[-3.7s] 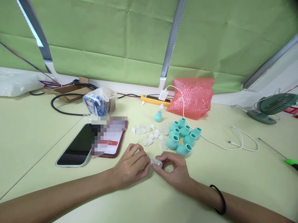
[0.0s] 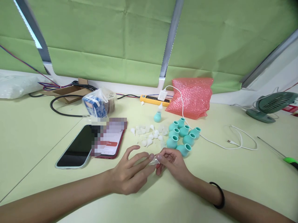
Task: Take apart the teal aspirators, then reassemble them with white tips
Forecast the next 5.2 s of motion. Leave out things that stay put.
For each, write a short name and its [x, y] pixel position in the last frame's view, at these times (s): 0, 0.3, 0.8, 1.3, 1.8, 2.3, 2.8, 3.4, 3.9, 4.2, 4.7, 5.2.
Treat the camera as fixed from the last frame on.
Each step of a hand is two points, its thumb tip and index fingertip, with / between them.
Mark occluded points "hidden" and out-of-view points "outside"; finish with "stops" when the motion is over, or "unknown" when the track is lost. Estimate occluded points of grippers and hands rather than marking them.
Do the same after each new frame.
clear plastic connector tube: [154, 161] [154, 162] [153, 160] [151, 162] [151, 162] [152, 164] [153, 164] [153, 164] [153, 165] [152, 166] stops
left hand: [144, 169]/[154, 168] [145, 176]/[150, 178] [148, 164]/[151, 157] [149, 167]/[153, 158] [150, 169]/[155, 158] [150, 169]/[155, 160] [149, 168]/[153, 162] [149, 168]/[153, 162] [149, 169]/[153, 162] [150, 170]/[154, 164] stops
right hand: [156, 155]/[159, 162] [156, 156]/[158, 163] [156, 161]/[153, 157] [153, 168]/[150, 159] [153, 170]/[151, 159] [154, 171]/[151, 161] [154, 166]/[149, 166] [154, 165]/[149, 167] [153, 166]/[150, 167] [152, 166]/[150, 169] [153, 164]/[152, 170] [155, 160]/[153, 171]

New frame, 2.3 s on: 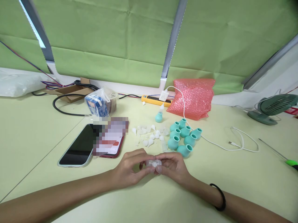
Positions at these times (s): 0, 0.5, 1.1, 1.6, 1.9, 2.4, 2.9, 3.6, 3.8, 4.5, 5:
clear plastic connector tube: [155, 164] [155, 164] [155, 164] [155, 164] [154, 165] [155, 166] [155, 167] [154, 165] [152, 162] [152, 163] [150, 158]
left hand: [153, 168]/[158, 159] [152, 167]/[155, 161] [151, 168]/[156, 161] [151, 168]/[156, 161] [153, 169]/[156, 163] [152, 170]/[157, 164] [153, 169]/[157, 164] [153, 167]/[156, 162] [153, 169]/[154, 161] [153, 167]/[153, 163] [151, 162]/[150, 157]
right hand: [156, 170]/[153, 161] [156, 165]/[151, 165] [156, 164]/[151, 166] [156, 165]/[152, 167] [154, 166]/[152, 168] [156, 163]/[154, 169] [158, 159]/[155, 170] [157, 162]/[153, 165] [156, 165]/[154, 160] [154, 169]/[154, 160] [183, 146]/[185, 139]

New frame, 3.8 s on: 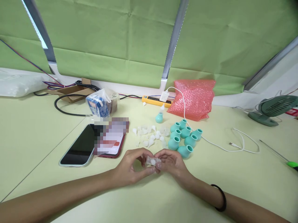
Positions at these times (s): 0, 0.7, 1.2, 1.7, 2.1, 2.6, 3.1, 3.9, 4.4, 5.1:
clear plastic connector tube: [153, 162] [153, 163] [151, 159] [152, 156] [152, 152] [153, 158] [152, 160] [154, 168] [152, 166] [153, 170]
teal aspirator bulb: [185, 151] [185, 151] [185, 151] [193, 169] [174, 157] [168, 159] [167, 162] [167, 167] [166, 167] [166, 171]
left hand: [154, 169]/[155, 161] [154, 167]/[154, 164] [151, 162]/[151, 157] [151, 159]/[154, 154] [152, 156]/[153, 150] [154, 159]/[154, 156] [154, 162]/[154, 161] [153, 174]/[159, 168] [146, 168]/[156, 157] [145, 155]/[151, 149]
right hand: [156, 165]/[155, 160] [155, 169]/[155, 160] [184, 147]/[186, 139] [197, 174]/[190, 164] [176, 165]/[168, 156] [169, 158]/[165, 156] [168, 159]/[165, 161] [169, 175]/[167, 176] [160, 174]/[162, 174] [158, 177]/[161, 177]

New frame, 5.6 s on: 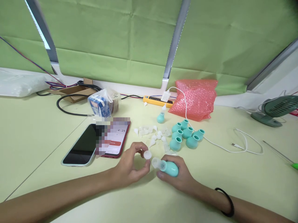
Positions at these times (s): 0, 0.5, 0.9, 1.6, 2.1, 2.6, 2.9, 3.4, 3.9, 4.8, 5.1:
clear plastic connector tube: [158, 164] [163, 156] [162, 158] [159, 158] [159, 161] [156, 157] [155, 158] [154, 159] [158, 160] [165, 168] [198, 132]
teal aspirator bulb: [170, 168] [177, 159] [177, 159] [172, 161] [172, 163] [169, 166] [168, 171] [166, 173] [167, 173] [174, 173] [190, 141]
white aspirator tip: [147, 155] [151, 157] [153, 157] [151, 156] [152, 159] [149, 153] [149, 153] [150, 153] [153, 153] [159, 166] [205, 129]
left hand: [147, 160]/[147, 152] [150, 161]/[159, 152] [153, 159]/[160, 154] [154, 157]/[158, 153] [155, 161]/[159, 156] [152, 151]/[153, 155] [151, 148]/[147, 170] [149, 149]/[153, 168] [151, 153]/[158, 156] [157, 183]/[162, 157] [156, 177]/[165, 167]
right hand: [158, 174]/[165, 174] [174, 161]/[170, 161] [176, 162]/[173, 164] [166, 165]/[167, 168] [167, 169]/[170, 170] [158, 162]/[160, 169] [157, 159]/[158, 171] [156, 161]/[155, 171] [157, 167]/[153, 164] [164, 174]/[159, 166] [192, 136]/[192, 134]

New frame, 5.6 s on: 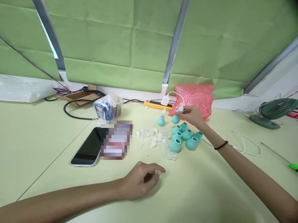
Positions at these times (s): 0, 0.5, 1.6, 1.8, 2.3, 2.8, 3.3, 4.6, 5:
clear plastic connector tube: [172, 156] [172, 156] [165, 161] [161, 159] [158, 160] stops
left hand: [157, 176]/[165, 174] [155, 176]/[162, 168] [153, 160]/[158, 157] [154, 162]/[158, 159] [154, 159]/[157, 159] [155, 159]/[156, 157] [158, 161]/[156, 150] [155, 164]/[163, 150] [155, 167]/[164, 155]
right hand: [177, 112]/[178, 113] [175, 117]/[177, 113] [167, 164]/[163, 159] [167, 163]/[160, 156] [157, 163]/[156, 158] [159, 164]/[158, 160] [159, 165]/[159, 160] [160, 165]/[161, 155] [160, 165]/[162, 157]

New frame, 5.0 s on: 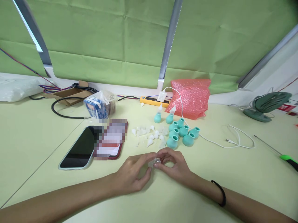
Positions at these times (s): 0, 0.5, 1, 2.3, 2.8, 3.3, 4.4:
clear plastic connector tube: [154, 162] [154, 163] [152, 163] [152, 166] [150, 159] [147, 151] [155, 167]
teal aspirator bulb: [172, 142] [172, 142] [172, 142] [172, 142] [172, 142] [171, 144] [154, 169]
left hand: [150, 169]/[159, 155] [151, 161]/[150, 152] [158, 171]/[160, 164] [157, 175]/[158, 165] [155, 165]/[155, 159] [152, 155]/[150, 150] [157, 173]/[162, 165]
right hand: [155, 166]/[157, 157] [155, 169]/[156, 163] [158, 166]/[157, 164] [158, 169]/[157, 169] [162, 169]/[162, 154] [168, 147]/[164, 144] [160, 169]/[156, 163]

